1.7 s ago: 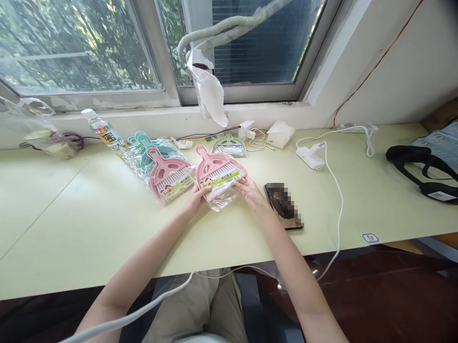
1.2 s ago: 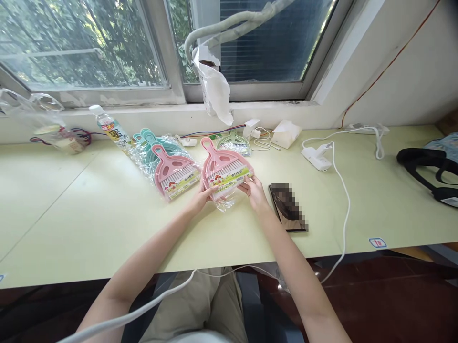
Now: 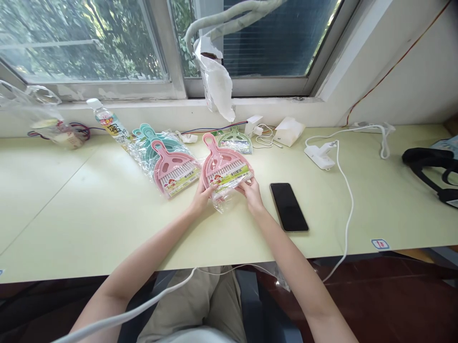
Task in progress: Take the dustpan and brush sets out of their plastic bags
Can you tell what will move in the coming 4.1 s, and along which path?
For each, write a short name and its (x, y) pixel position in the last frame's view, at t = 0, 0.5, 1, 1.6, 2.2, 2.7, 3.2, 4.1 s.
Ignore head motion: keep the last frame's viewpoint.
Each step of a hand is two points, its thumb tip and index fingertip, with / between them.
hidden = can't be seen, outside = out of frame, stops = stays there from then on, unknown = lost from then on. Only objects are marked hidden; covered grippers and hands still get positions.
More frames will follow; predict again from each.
pink dustpan and brush set in plastic bag: (225, 168) (227, 170) (221, 172) (228, 176) (227, 176) (224, 171) (227, 172) (213, 169)
left hand: (218, 184)/(209, 166) (224, 188)/(218, 171) (214, 185)/(214, 173) (213, 182)/(219, 178) (217, 192)/(219, 182) (218, 191)/(214, 171) (219, 193)/(212, 168) (201, 188)/(189, 172)
right hand: (236, 179)/(242, 173) (238, 178)/(244, 173) (265, 166)/(252, 175) (250, 177)/(250, 179) (250, 176)/(252, 180) (247, 175)/(249, 177) (247, 176)/(252, 166) (233, 181)/(237, 175)

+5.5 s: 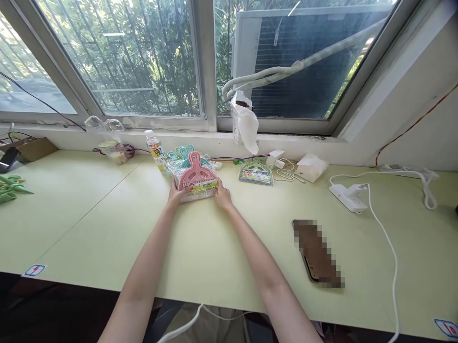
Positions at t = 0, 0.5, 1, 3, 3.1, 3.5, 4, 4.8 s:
pink dustpan and brush set in plastic bag: (197, 177) (200, 167) (203, 169) (198, 177) stops
green dustpan: (255, 173) (255, 173) (255, 173) (261, 170) (257, 168) (218, 188) (220, 188) (225, 189)
green brush with gray bristles: (255, 172) (255, 172) (255, 172) (261, 170) (257, 166) (218, 185) (219, 185) (224, 187)
clear plastic bag: (255, 174) (255, 174) (255, 174) (261, 171) (257, 169) (218, 190) (221, 189) (226, 191)
colorful paper label card: (255, 177) (255, 177) (255, 177) (261, 175) (256, 174) (221, 201) (224, 200) (231, 203)
right hand: (215, 189)/(215, 177) (216, 178)/(218, 169) unknown

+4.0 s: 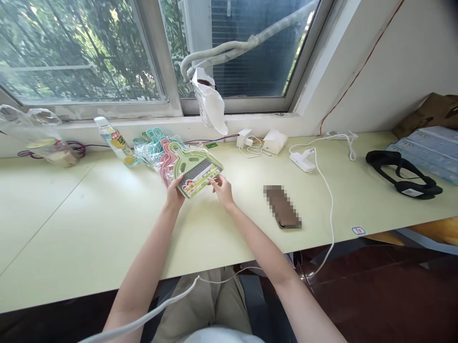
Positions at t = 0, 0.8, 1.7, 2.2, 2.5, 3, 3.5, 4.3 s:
green dustpan: (195, 171) (200, 172) (182, 194) (192, 181) (194, 180) (203, 176) (198, 189) (206, 195)
green brush with gray bristles: (194, 169) (199, 170) (180, 193) (191, 179) (193, 178) (202, 174) (197, 187) (205, 193)
clear plastic bag: (195, 171) (200, 172) (171, 189) (106, 189) (117, 204) stops
colorful paper label card: (200, 180) (206, 181) (200, 198) (207, 188) (209, 187) (217, 180) (241, 209) (241, 209)
left hand: (181, 174)/(182, 169) (182, 172)/(188, 167) (167, 174)/(162, 169) (99, 174)/(96, 171) unknown
right hand: (207, 179)/(208, 181) (210, 178)/(214, 180) (194, 192)/(196, 184) (206, 181)/(207, 176) (208, 181)/(209, 177) (219, 173)/(219, 173) (236, 172)/(233, 174) (235, 185)/(230, 179)

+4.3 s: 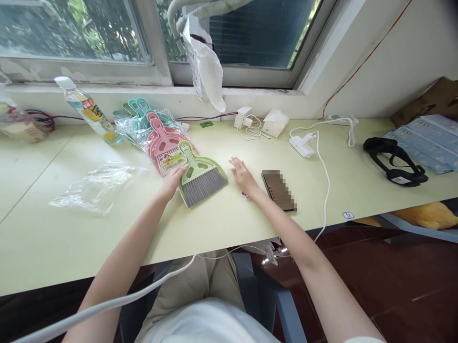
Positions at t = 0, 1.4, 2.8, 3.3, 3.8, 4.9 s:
green dustpan: (200, 179) (200, 185) (194, 188) (194, 187) (198, 186) (212, 196)
green brush with gray bristles: (200, 177) (199, 184) (234, 180) (234, 180) (233, 173) (212, 195)
left hand: (188, 165)/(192, 168) (190, 167)/(198, 166) (180, 172)/(182, 172) (183, 171)/(181, 173) (185, 171)/(184, 178) (193, 179)/(202, 173)
right hand: (232, 169)/(226, 162) (197, 172)/(202, 166) (233, 170)/(239, 167) (233, 170)/(239, 170) (232, 162)/(236, 164) (205, 183)/(209, 181)

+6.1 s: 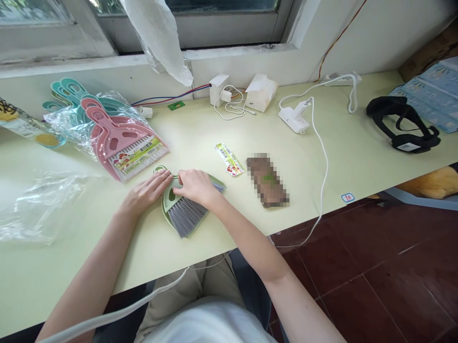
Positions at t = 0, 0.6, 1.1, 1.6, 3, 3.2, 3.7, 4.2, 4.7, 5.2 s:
green dustpan: (188, 203) (188, 203) (189, 204) (194, 209) (192, 210) (191, 210) (192, 207) (191, 206) (196, 202) (186, 192)
green brush with gray bristles: (185, 204) (187, 204) (187, 205) (192, 207) (189, 208) (190, 206) (192, 204) (190, 204) (194, 201) (185, 190)
left hand: (164, 189)/(175, 177) (161, 187)/(173, 174) (162, 186)/(173, 174) (158, 185)/(170, 173) (164, 184)/(172, 175) (164, 184)/(172, 174) (163, 181)/(173, 172) (166, 181)/(173, 172) (166, 181)/(177, 173) (153, 173)/(147, 153)
right hand: (175, 188)/(180, 183) (177, 188)/(183, 183) (178, 188)/(183, 184) (181, 190)/(185, 186) (176, 191)/(183, 191) (179, 190)/(184, 190) (182, 189)/(187, 187) (178, 189)/(185, 188) (180, 188)/(185, 186) (179, 176)/(185, 175)

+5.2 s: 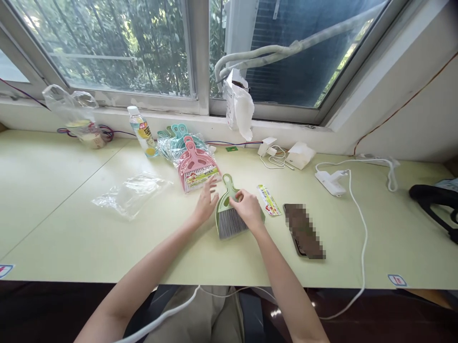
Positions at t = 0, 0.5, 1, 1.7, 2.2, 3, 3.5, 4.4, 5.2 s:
green dustpan: (233, 213) (227, 189) (221, 182) (228, 188) (225, 191) (229, 194) (232, 197) stops
green brush with gray bristles: (232, 212) (226, 188) (221, 180) (226, 184) (224, 188) (228, 190) (231, 193) stops
colorful paper label card: (268, 200) (264, 187) (260, 208) (234, 198) (231, 197) (234, 200) (236, 203) (238, 207) (238, 207)
black smartphone: (304, 231) (304, 231) (304, 231) (304, 231) (304, 231) (303, 228) (299, 229) (291, 234) (291, 234)
left hand: (217, 191)/(217, 175) (220, 194)/(218, 178) (216, 187)/(208, 175) (226, 196)/(218, 180) (221, 199)/(215, 179) (225, 199)/(222, 181) (226, 201)/(225, 185) (216, 188)/(216, 178) (216, 186)/(212, 178)
right hand: (231, 198)/(235, 199) (265, 185)/(265, 181) (254, 202)/(256, 195) (240, 187)/(245, 188) (306, 204)/(303, 200) (310, 251)/(332, 234) (292, 249)/(325, 238) (313, 236)/(302, 224) (320, 243)/(311, 232)

